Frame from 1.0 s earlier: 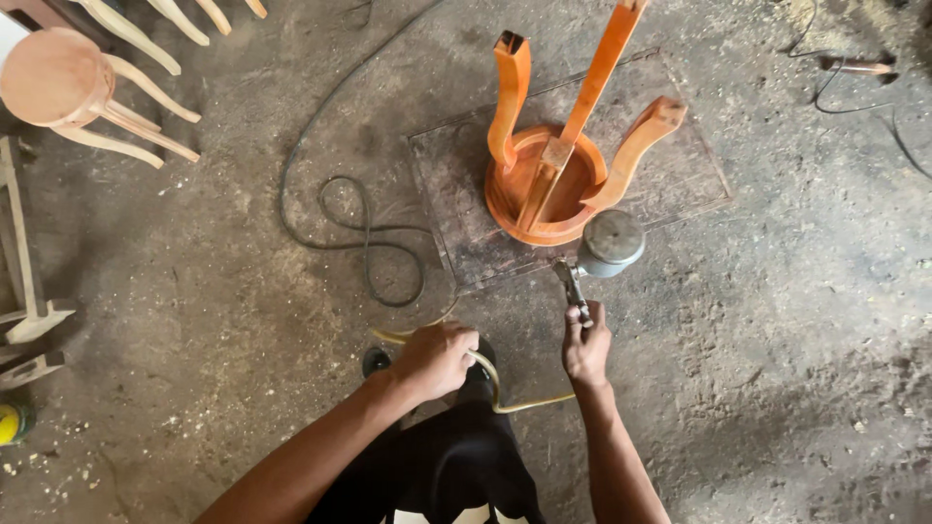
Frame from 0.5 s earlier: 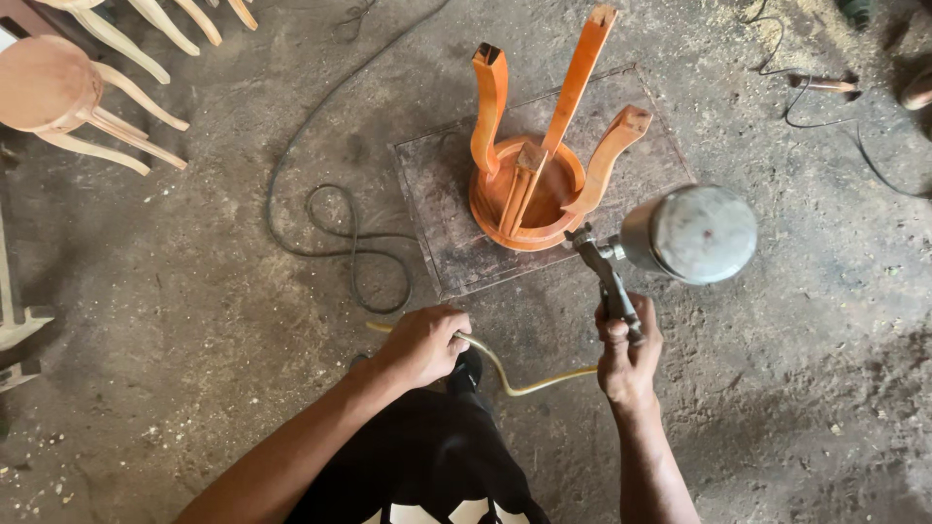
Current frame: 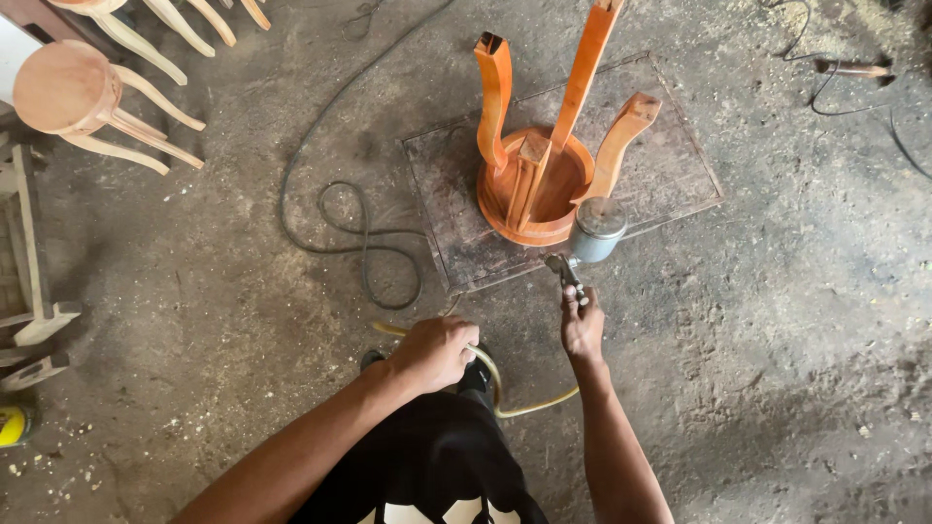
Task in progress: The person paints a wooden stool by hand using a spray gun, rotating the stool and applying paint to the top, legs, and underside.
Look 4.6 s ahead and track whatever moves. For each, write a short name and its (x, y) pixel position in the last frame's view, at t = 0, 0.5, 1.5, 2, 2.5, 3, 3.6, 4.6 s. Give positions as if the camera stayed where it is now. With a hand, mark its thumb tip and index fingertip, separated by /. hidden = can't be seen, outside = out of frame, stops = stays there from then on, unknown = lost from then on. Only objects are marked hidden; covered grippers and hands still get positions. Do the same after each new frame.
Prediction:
metal spray gun with paint cup: (582, 250) (624, 245) (588, 253) (582, 251) (624, 240) (641, 240) (625, 229) (566, 177)
yellow air hose: (486, 361) (489, 358) (488, 363) (488, 363) (488, 360) (485, 362) (479, 355) (458, 343)
left hand: (470, 354)/(468, 349) (472, 347)/(471, 343) (475, 353)/(469, 351) (473, 352)/(469, 350) (471, 354)/(465, 353) (469, 354)/(464, 350) (463, 349)/(459, 345) (448, 344)/(444, 338)
right hand: (567, 286)/(571, 300) (607, 308)/(596, 307) (568, 282)/(574, 299) (562, 281)/(568, 296) (593, 273)/(605, 286) (606, 291)/(621, 292) (593, 274)/(608, 280) (534, 234)/(563, 229)

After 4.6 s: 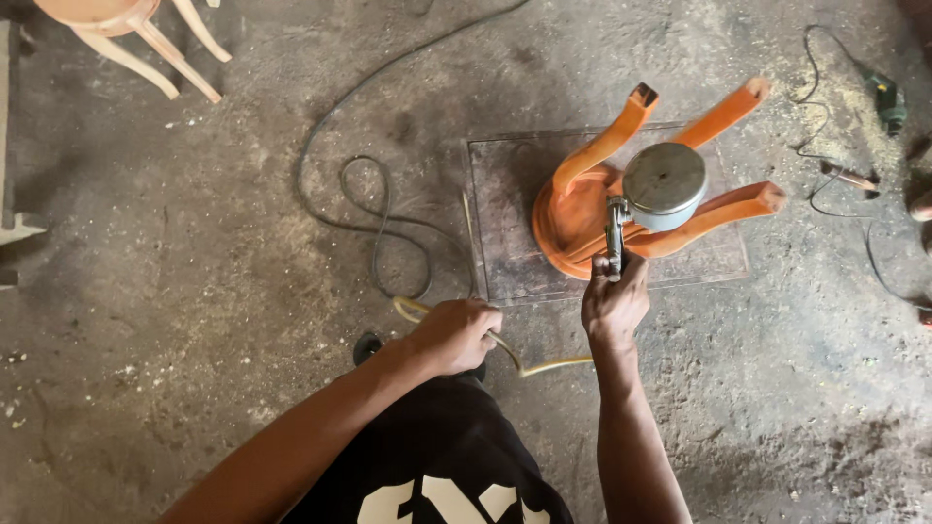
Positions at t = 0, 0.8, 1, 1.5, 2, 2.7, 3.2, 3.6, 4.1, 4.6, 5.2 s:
metal spray gun with paint cup: (641, 207) (620, 209) (612, 201) (609, 199) (665, 203) (610, 199) (654, 269) (810, 295) (699, 279) (743, 295) (749, 301)
yellow air hose: (502, 345) (477, 335) (476, 329) (475, 327) (476, 324) (477, 328) (488, 333) (544, 365) (599, 388) (604, 391) (616, 397)
left hand: (492, 343)/(488, 337) (466, 329)/(470, 324) (465, 326)/(465, 321) (467, 324)/(465, 318) (465, 321)/(467, 314) (467, 323)/(467, 321) (482, 324)/(480, 317) (532, 359)/(527, 349) (585, 381)/(582, 376) (592, 385)/(588, 380) (604, 388)/(601, 384)
right hand: (598, 253)/(622, 254) (577, 245)/(592, 255) (573, 232)/(587, 246) (576, 229)/(591, 245) (613, 245)/(628, 255) (578, 236)/(594, 249) (611, 307)/(609, 299) (744, 332)/(734, 336) (669, 315)/(678, 324) (710, 345)/(711, 344) (717, 348)/(726, 350)

